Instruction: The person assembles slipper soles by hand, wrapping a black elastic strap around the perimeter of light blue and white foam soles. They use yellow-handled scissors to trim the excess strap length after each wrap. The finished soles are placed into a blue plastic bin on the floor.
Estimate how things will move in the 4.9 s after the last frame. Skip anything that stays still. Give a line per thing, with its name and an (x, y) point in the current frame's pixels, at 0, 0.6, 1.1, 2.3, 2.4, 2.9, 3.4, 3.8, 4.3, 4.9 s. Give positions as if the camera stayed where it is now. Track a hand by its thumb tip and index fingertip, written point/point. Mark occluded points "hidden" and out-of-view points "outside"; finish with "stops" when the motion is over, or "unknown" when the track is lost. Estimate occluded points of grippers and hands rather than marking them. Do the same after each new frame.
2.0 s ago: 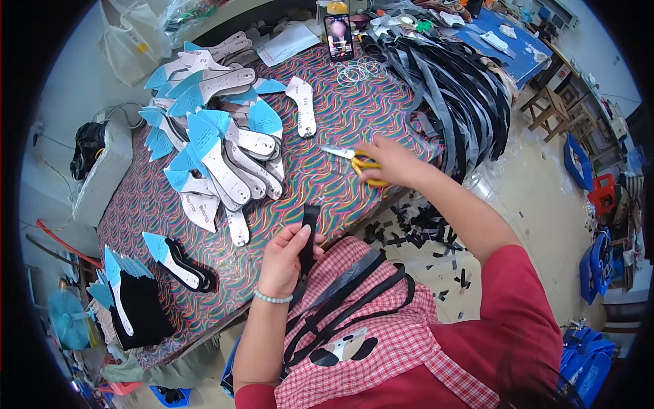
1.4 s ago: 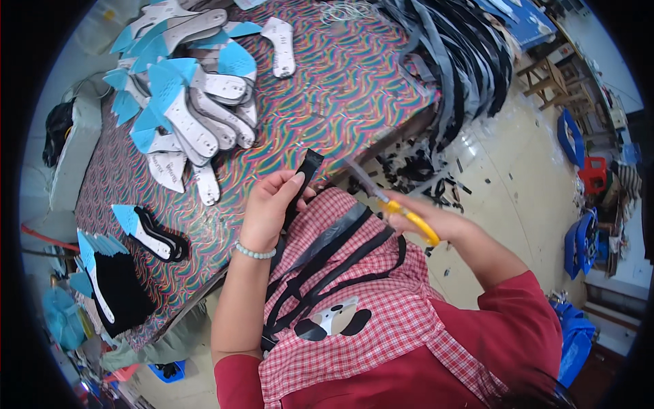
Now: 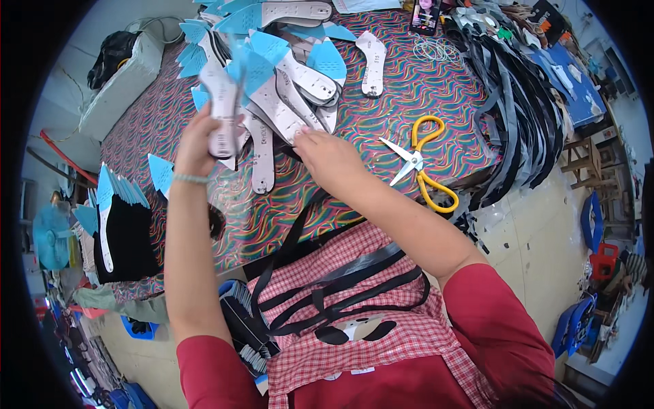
long black strap: (296, 230) (286, 204) (337, 252) (314, 259) (302, 259) (291, 260) (254, 254) (250, 266) (259, 291) (276, 264)
blue and white sole: (223, 102) (165, 135) (274, 220) (237, 258) (242, 260) (245, 255) (210, 263) (189, 266) (191, 262) (232, 229)
left hand: (233, 120)/(231, 96) (192, 179)/(182, 147) (285, 214)/(280, 202) (238, 248)/(240, 234) (241, 247)/(244, 234) (245, 249)/(244, 231) (190, 258)/(212, 207) (140, 265)/(164, 195) (158, 259)/(180, 195) (218, 204)/(237, 183)
right hand: (300, 152)/(301, 141) (292, 106)/(285, 103) (316, 229)/(316, 227) (291, 235)/(292, 221) (283, 233)/(283, 222) (277, 230)/(278, 222) (268, 260)/(258, 238) (272, 261)/(258, 247) (271, 275)/(261, 269) (274, 261)/(282, 255)

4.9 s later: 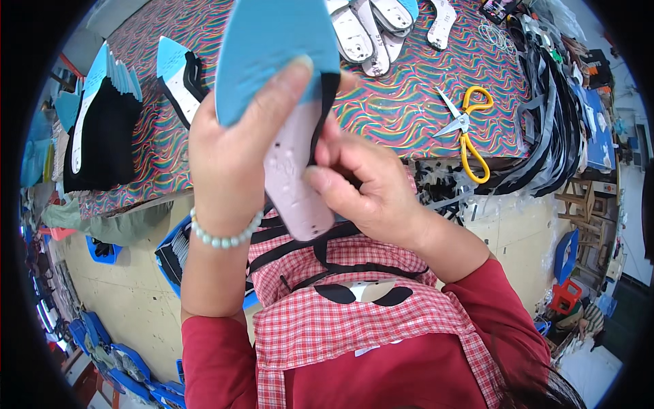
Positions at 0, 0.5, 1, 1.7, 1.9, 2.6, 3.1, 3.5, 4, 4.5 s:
long black strap: (322, 179) (359, 189) (313, 203) (192, 275) (183, 266) (219, 262) (299, 228) (303, 179) (285, 159) (360, 166)
blue and white sole: (286, 107) (304, 103) (71, 197) (56, 292) (55, 289) (58, 277) (116, 89) (192, 101) (187, 142) (282, 123)
left hand: (284, 63)/(301, 59) (302, 115)/(316, 98) (48, 179)/(56, 175) unknown
right hand: (310, 177)/(320, 172) (329, 107)/(337, 100) (425, 228)/(424, 215) (253, 284)/(213, 235) (277, 237)/(240, 219) (476, 178)/(489, 147) (300, 226)/(274, 183) (319, 160)/(311, 125) (293, 187)/(290, 146) (348, 140)/(352, 104)

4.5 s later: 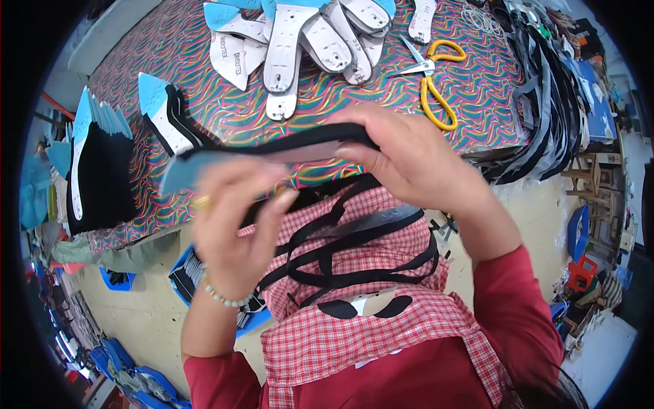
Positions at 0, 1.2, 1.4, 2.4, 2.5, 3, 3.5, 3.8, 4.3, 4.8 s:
yellow-handled scissors: (430, 75) (430, 75) (430, 75) (435, 79) (434, 82) (440, 107) (359, 213) (402, 176) (454, 75) (454, 75)
long black strap: (353, 189) (341, 199) (347, 197) (368, 153) (366, 152) (243, 279) (320, 189) (316, 155) (316, 155) (320, 181)
blue and white sole: (266, 155) (261, 208) (272, 203) (244, 207) (246, 201) (121, 230) (261, 193) (259, 171) (279, 207) (167, 146)
left hand: (277, 179)/(272, 162) (215, 176)/(268, 158) (246, 181)/(295, 152) (244, 182)/(258, 176) (235, 174)/(251, 163) (118, 212)/(121, 193) (259, 156)/(280, 146) (263, 136)/(282, 135) (171, 187)/(213, 114) (224, 211)/(219, 145)
right hand: (336, 165)/(336, 124) (310, 208)/(319, 192) (316, 207)/(317, 188) (437, 74)/(451, 53) (438, 91)/(452, 70) (452, 131)/(450, 98) (345, 251)/(334, 178) (386, 177)/(392, 124) (322, 206)/(335, 198) (299, 132)/(319, 110)

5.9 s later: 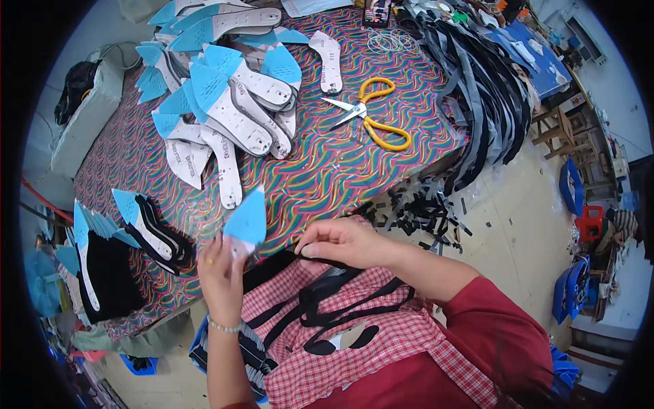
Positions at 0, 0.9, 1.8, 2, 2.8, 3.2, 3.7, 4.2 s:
long black strap: (311, 291) (286, 267) (268, 272) (256, 257) (297, 281) (293, 262) (291, 268) (297, 298)
blue and white sole: (243, 233) (246, 269) (227, 262) (208, 268) (231, 219) (241, 227) (212, 251) (202, 257)
left hand: (239, 255)/(229, 232) (236, 258)/(237, 240) (225, 256)/(236, 216) (201, 260)/(217, 219) (259, 220)/(239, 202) (258, 232)/(252, 218) (222, 244)/(245, 244) (179, 239)/(198, 231)
right hand: (306, 251)/(300, 253) (275, 244)/(267, 239) (261, 254)/(250, 250) (267, 256)/(253, 236) (267, 250)/(275, 231) (265, 221)/(263, 214) (274, 247)/(255, 216) (275, 264)/(269, 238)

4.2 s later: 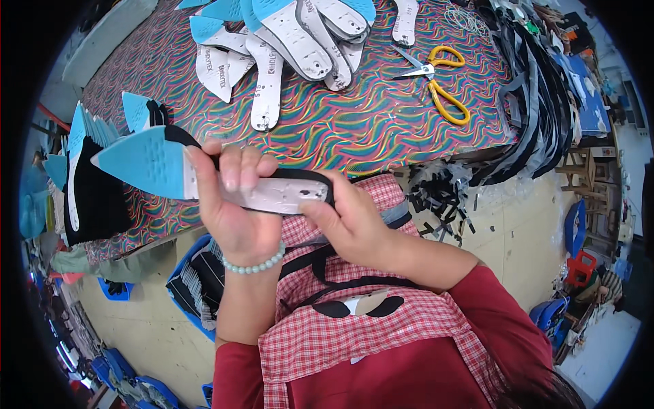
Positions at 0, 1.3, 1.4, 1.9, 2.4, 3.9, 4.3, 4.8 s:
yellow-handled scissors: (432, 77) (432, 77) (432, 77) (432, 77) (432, 77) (450, 101) (386, 210) (369, 193)
long black strap: (325, 251) (336, 198) (339, 204) (193, 231) (289, 220) (318, 216) (327, 223) (310, 119)
blue and white sole: (215, 179) (264, 206) (266, 207) (75, 234) (222, 233) (282, 130) (273, 131) (272, 148)
left hand: (192, 151)/(220, 143) (243, 171)/(273, 155) (231, 174)/(275, 159) (37, 228)/(49, 206) (215, 209)/(243, 215) (296, 105)/(302, 102) (283, 91)/(301, 84) (272, 107)/(291, 96)
right hand: (306, 205)/(304, 172) (303, 202)/(307, 187) (308, 210)/(313, 194) (292, 260)/(272, 224) (280, 205)/(265, 178) (455, 112)/(461, 92) (374, 241)/(373, 169) (348, 218)/(348, 142)

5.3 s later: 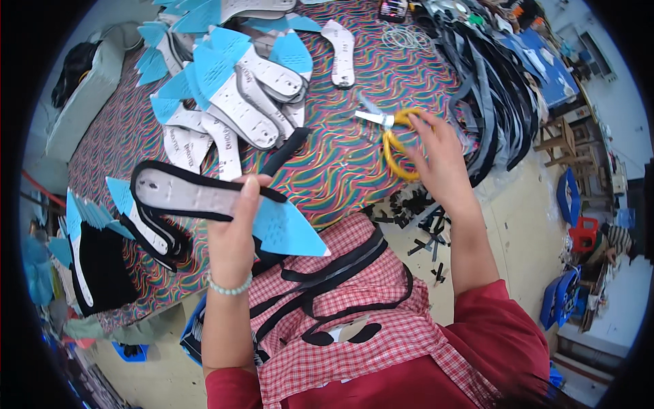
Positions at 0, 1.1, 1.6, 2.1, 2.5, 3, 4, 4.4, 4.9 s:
yellow-handled scissors: (393, 130) (406, 106) stops
long black strap: (278, 158) (278, 158) (254, 189) (300, 258) (461, 278) (460, 331) (343, 217) (331, 260) (287, 247)
blue and white sole: (233, 208) (320, 295) (138, 241) (134, 260) stops
blue and white sole: (231, 100) (231, 100) (231, 100) (231, 100) (231, 100) (231, 100) (256, 227) (262, 242) (231, 246)
left hand: (257, 184)/(268, 184) (280, 283)/(310, 227) (172, 243)/(162, 209) (305, 222)/(334, 209) (344, 279)/(362, 261) (262, 349)/(264, 334) (253, 266)/(245, 231) (261, 219)/(259, 202) (236, 236)/(232, 220)
right hand: (402, 154)/(406, 123) (288, 281)/(288, 301) (307, 126)/(319, 130) (318, 228)/(302, 213) (628, 118)/(625, 98) (624, 156)/(625, 151) (325, 117)/(304, 112) (297, 238)/(294, 234) (268, 218)/(265, 212)

